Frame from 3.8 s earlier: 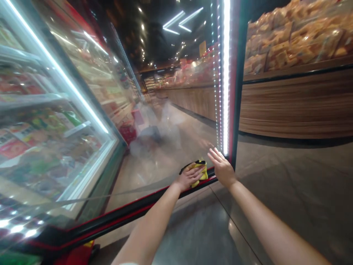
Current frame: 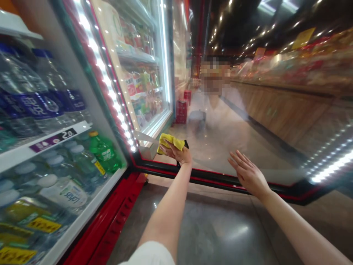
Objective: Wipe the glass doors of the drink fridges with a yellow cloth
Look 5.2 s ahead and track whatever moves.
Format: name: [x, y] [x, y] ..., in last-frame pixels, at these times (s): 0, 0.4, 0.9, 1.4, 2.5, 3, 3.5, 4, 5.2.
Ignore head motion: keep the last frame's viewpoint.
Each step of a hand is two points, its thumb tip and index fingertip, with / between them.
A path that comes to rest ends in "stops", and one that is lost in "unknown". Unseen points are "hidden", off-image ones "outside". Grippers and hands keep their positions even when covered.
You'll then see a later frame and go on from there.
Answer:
yellow cloth: hidden [190, 152] [218, 164] [226, 169] [255, 165] [276, 171] [280, 176] hidden [289, 154]
red-framed glass fridge door: [215, 92] [217, 90] [219, 93] [216, 91] [235, 89] [236, 90] [241, 91] [242, 86] [252, 78]
right hand: [239, 169]/[226, 158] [235, 173]/[224, 165] [248, 178]/[236, 169] [261, 182]/[246, 171] [294, 191]/[278, 177] [306, 194]/[292, 183] [315, 196]/[299, 185] [311, 187]/[294, 176] [306, 175]/[294, 161]

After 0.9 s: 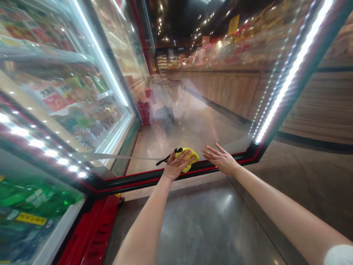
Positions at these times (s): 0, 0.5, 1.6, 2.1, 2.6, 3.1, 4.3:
yellow cloth: [186, 158] [194, 159] [217, 146] [234, 145] [238, 148] hidden [237, 129]
red-framed glass fridge door: [165, 88] [163, 87] [181, 81] [182, 81] [186, 82] [184, 77] [186, 68]
left hand: [182, 157]/[192, 152] [191, 157]/[203, 157] [213, 151]/[226, 147] [233, 149]/[242, 148] [238, 148]/[245, 148] unknown
right hand: [214, 160]/[203, 156] [225, 159]/[212, 155] [249, 156]/[237, 149] [257, 156]/[246, 151] [262, 155]/[251, 151] [257, 150]/[246, 145] [251, 142]/[241, 133]

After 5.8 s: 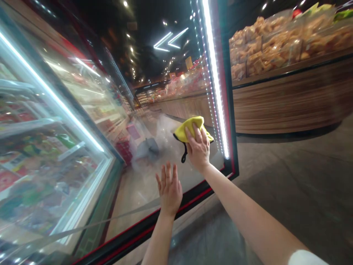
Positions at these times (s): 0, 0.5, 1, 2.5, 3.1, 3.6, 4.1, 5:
yellow cloth: [192, 130] [186, 133] [174, 129] [232, 139] [235, 165] [241, 164] [235, 135] [234, 116]
red-framed glass fridge door: [132, 121] [122, 127] [117, 130] [157, 116] [166, 116] [173, 117] [164, 106] [158, 29]
left hand: [176, 180]/[175, 165] [170, 180]/[165, 167] [169, 184]/[166, 171] [213, 156]/[223, 140] [222, 154]/[237, 142] [222, 153]/[238, 141] [218, 141]/[233, 126] [218, 106]/[234, 85]
right hand: [193, 141]/[190, 129] [182, 145]/[176, 134] [171, 141]/[162, 130] [233, 147]/[227, 140] [238, 172]/[232, 164] [240, 159]/[236, 152] [235, 138]/[232, 127] [233, 114]/[228, 109]

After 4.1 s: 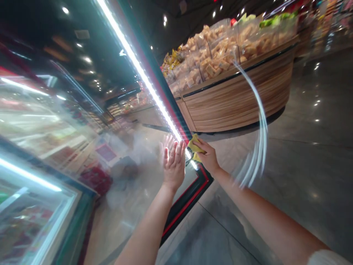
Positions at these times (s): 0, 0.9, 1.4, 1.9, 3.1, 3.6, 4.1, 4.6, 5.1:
yellow cloth: [195, 148] [187, 132] [155, 74] [166, 81] [160, 49] [168, 69] [147, 38] [174, 88] [190, 118]
red-framed glass fridge door: [97, 144] [48, 61] outside [17, 74] outside outside hidden hidden outside
left hand: [179, 160]/[186, 145] [165, 127]/[173, 106] [134, 103]/[135, 69] [151, 109]/[155, 85] [136, 119]/[167, 101] [145, 113]/[171, 94] outside [107, 12]/outside [118, 33]/outside
right hand: [196, 151]/[191, 142] [186, 130]/[182, 124] [148, 72]/[152, 66] [159, 81]/[164, 73] [162, 48]/[155, 51] [179, 75]/[158, 65] [175, 55]/[134, 18] [187, 99]/[155, 76] [207, 129]/[177, 108]

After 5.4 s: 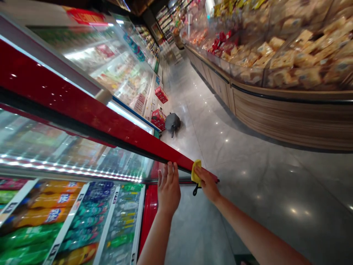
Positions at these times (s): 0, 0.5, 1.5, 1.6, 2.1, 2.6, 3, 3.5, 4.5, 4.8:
yellow cloth: [196, 172] [149, 154] hidden hidden hidden hidden hidden hidden hidden hidden
red-framed glass fridge door: [91, 140] [5, 106] outside outside outside outside outside outside hidden hidden
left hand: [172, 179]/[175, 164] [139, 177]/[136, 158] unknown
right hand: [203, 180]/[193, 168] [160, 163]/[138, 154] unknown

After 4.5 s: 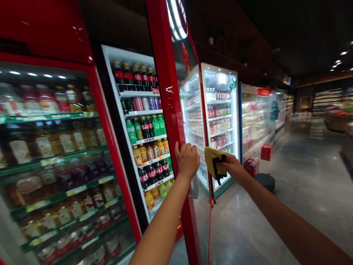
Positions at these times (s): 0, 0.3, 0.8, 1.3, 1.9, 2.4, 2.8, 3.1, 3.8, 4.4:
yellow cloth: [215, 163] [187, 153] [153, 139] [137, 127] [137, 126] [123, 114] [125, 112] [129, 101] [126, 91] [133, 88]
red-framed glass fridge door: [189, 136] [176, 141] [170, 131] [167, 129] stops
left hand: [196, 151]/[197, 148] [160, 153]/[164, 151] [135, 155]/[132, 141] [131, 142]/[129, 132] [129, 139]/[129, 131] [127, 141]/[125, 131] [127, 141]/[120, 131] [127, 140]/[118, 131] [123, 125]/[121, 115] [121, 117]/[118, 108]
right hand: [215, 164]/[214, 157] [187, 154]/[187, 149] [153, 141]/[150, 135] [140, 130]/[133, 127] [136, 130]/[131, 127] [122, 118]/[116, 113] [122, 115]/[118, 108] [125, 104]/[122, 97] [122, 93]/[117, 88] [125, 88]/[123, 81]

